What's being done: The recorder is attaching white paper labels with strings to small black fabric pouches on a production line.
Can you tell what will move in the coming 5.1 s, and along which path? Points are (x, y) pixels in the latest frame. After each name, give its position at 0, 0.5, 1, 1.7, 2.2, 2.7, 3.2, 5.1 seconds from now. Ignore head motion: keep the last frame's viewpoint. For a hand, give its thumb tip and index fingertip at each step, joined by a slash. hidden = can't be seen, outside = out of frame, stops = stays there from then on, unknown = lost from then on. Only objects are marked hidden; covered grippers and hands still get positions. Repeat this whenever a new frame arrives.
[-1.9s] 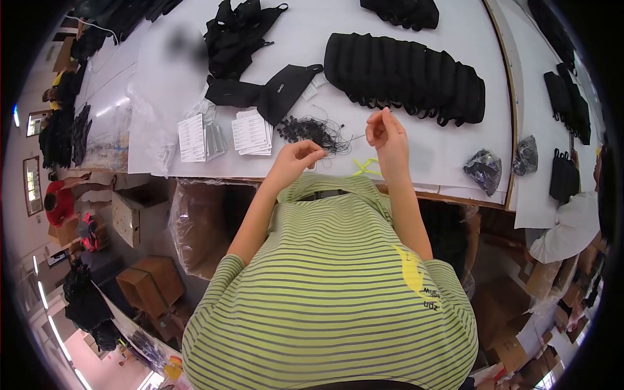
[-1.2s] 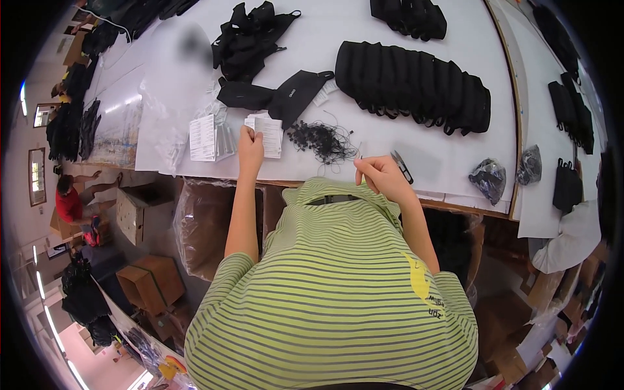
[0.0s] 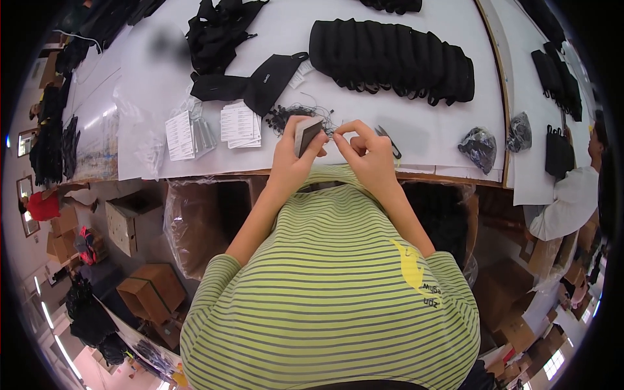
black zippered fabric pouch: (272, 82) (272, 82) (272, 82) (265, 81) (305, 112) (320, 122) stops
white and black paper hang tag: (308, 136) (317, 147) (329, 154) (365, 120) (319, 149) hidden hidden (335, 166)
thin black tag string: (332, 133) (333, 132) (328, 136) (366, 116) (313, 135) (320, 145) (322, 148) (331, 148)
left hand: (325, 137)/(317, 127) (325, 145)/(321, 139) (323, 135)/(323, 138) (301, 67)/(299, 57) (314, 135)/(303, 136) (314, 143)/(312, 143) (314, 146)/(315, 142) (326, 152)/(322, 153)
right hand: (338, 140)/(342, 138) (337, 141)/(341, 137) (333, 141)/(335, 141) (365, 131)/(367, 137) (327, 138)/(333, 137) (330, 143)/(334, 142) (325, 151)/(326, 146) (338, 145)/(340, 148)

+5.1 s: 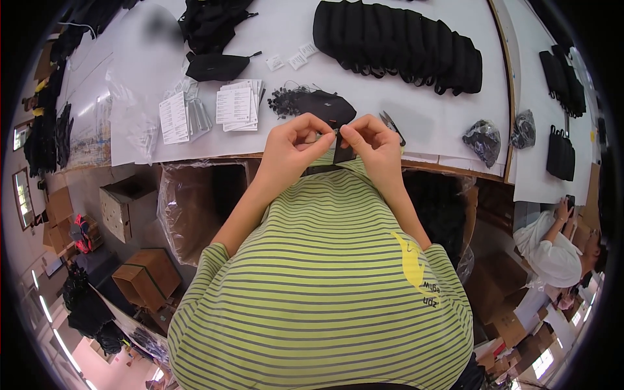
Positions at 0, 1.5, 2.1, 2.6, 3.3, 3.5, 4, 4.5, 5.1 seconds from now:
black zippered fabric pouch: (327, 107) (333, 121) (344, 103) (338, 114) (330, 131) (338, 131) (303, 135) (285, 127) (334, 142)
white and black paper hang tag: (342, 152) (325, 167) (385, 163) (389, 171) (373, 175) (382, 168) (346, 144) (395, 119) (423, 76)
thin black tag string: (336, 132) hidden hidden hidden (389, 179) (401, 154) (377, 128) (357, 108) (402, 108)
left hand: (331, 136)/(326, 137) (318, 140)/(316, 136) (336, 135)/(339, 114) (329, 139)/(335, 123) (316, 140)/(326, 131) (312, 139)/(313, 125) (295, 147)/(285, 136) (272, 144)/(265, 132) (316, 156)/(311, 143)
right hand: (344, 129)/(346, 133) (349, 148)/(352, 129) (372, 119)/(375, 114) (377, 124)/(384, 119) (365, 135)/(368, 129) (372, 118)/(360, 106) (341, 148)/(341, 137) (391, 124)/(392, 114) (434, 65)/(425, 72)

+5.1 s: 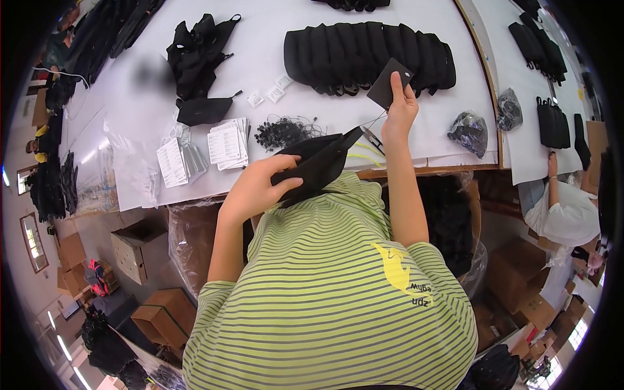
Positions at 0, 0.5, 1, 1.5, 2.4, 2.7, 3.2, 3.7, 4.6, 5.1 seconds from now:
black zippered fabric pouch: (314, 166) (322, 164) (314, 146) (317, 121) (323, 146) (289, 126) (285, 105) (309, 124) (470, 76) (476, 73)
left hand: (299, 182)/(293, 170) (314, 179)/(313, 165) (277, 99)/(271, 91) (306, 117)/(294, 92) (330, 139)/(326, 120) (290, 109)/(296, 104) (257, 103)/(268, 94) (274, 121)/(268, 113) (239, 143)/(232, 135) (238, 142)/(232, 134)
right hand: (397, 71)/(391, 79) (329, 169)/(343, 164) (341, 166)/(349, 162) (348, 143)/(352, 135) (360, 94)/(359, 84) (325, 149)/(326, 143) (327, 152)/(332, 125) (352, 127)/(359, 111) (481, 92)/(475, 94) (455, 74)/(467, 79)

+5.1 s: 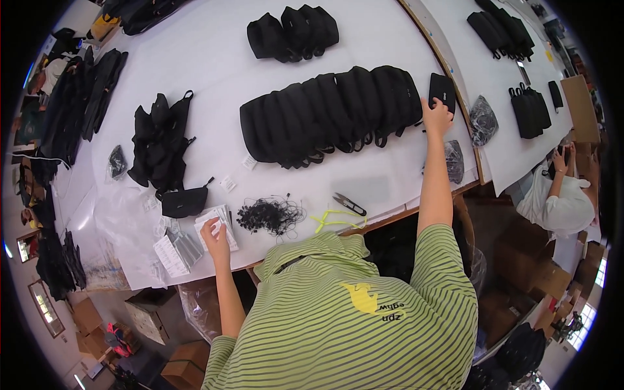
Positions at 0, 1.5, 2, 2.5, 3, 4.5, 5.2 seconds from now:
black zippered fabric pouch: (442, 93) (414, 96) (393, 89) (389, 90) (392, 94) stops
thin black tag string: hidden hidden hidden hidden hidden (254, 220) (287, 210)
left hand: (223, 226)/(216, 219) (237, 222)/(235, 217) (230, 223)/(227, 217) (254, 226)/(247, 215) (235, 217)/(233, 212) (253, 231)/(247, 219) (221, 232)/(196, 235)
right hand: (420, 99)/(432, 99) (418, 106)/(412, 101) (398, 86)/(398, 95) (398, 89)/(402, 85) (350, 134)/(345, 126) (262, 227)/(262, 223) (298, 197)/(302, 198)

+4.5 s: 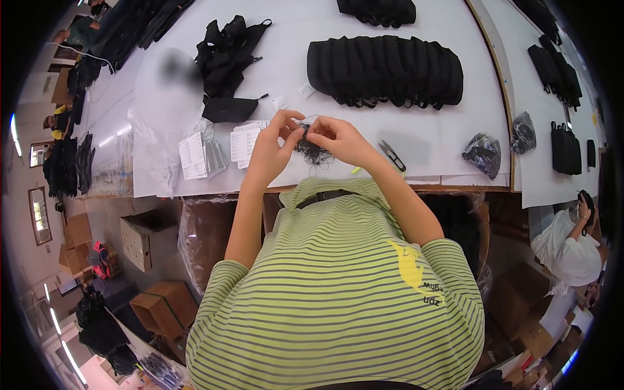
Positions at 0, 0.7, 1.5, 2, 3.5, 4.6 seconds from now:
black zippered fabric pouch: (230, 109) (230, 109) (230, 109) (230, 109) (243, 116) (288, 127)
white and black paper hang tag: (245, 142) (245, 142) (245, 138) (253, 140) (292, 115) (287, 131)
thin black tag string: (305, 124) (347, 113) (338, 122) (339, 123) (296, 104) (286, 113)
left hand: (301, 133)/(300, 119) (254, 152)/(228, 146) (245, 140)/(238, 141) (268, 131)/(256, 129) (214, 95)/(204, 100) (276, 115)/(279, 112)
right hand: (310, 135)/(311, 133) (363, 103)/(365, 107) (346, 132)/(348, 135) (349, 133)/(353, 136) (300, 111)/(302, 115) (285, 119)/(289, 118)

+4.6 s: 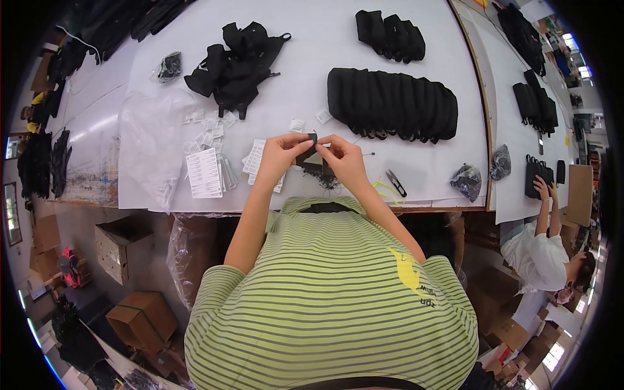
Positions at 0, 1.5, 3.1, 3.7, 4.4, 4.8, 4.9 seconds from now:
black zippered fabric pouch: (309, 152) (324, 178) (312, 184) (323, 180) (317, 208) (315, 202) (313, 204)
white and black paper hang tag: (317, 160) (313, 179) (322, 185) (335, 200) (352, 199) (358, 205) (357, 206)
thin black tag string: (318, 142) (317, 158) (319, 164) (318, 173) (360, 167) (367, 170) (367, 173)
left hand: (309, 143)/(309, 139) (311, 166)/(311, 163) (315, 171)/(314, 171) (309, 158)/(314, 155) (281, 198)/(287, 187) (291, 196)/(292, 187) (292, 199)/(291, 193)
right hand: (318, 148)/(320, 147) (326, 156)/(323, 148) (325, 163)/(321, 166) (325, 176)/(325, 175) (363, 159)/(358, 158) (374, 166)/(366, 164) (376, 167)/(368, 165)

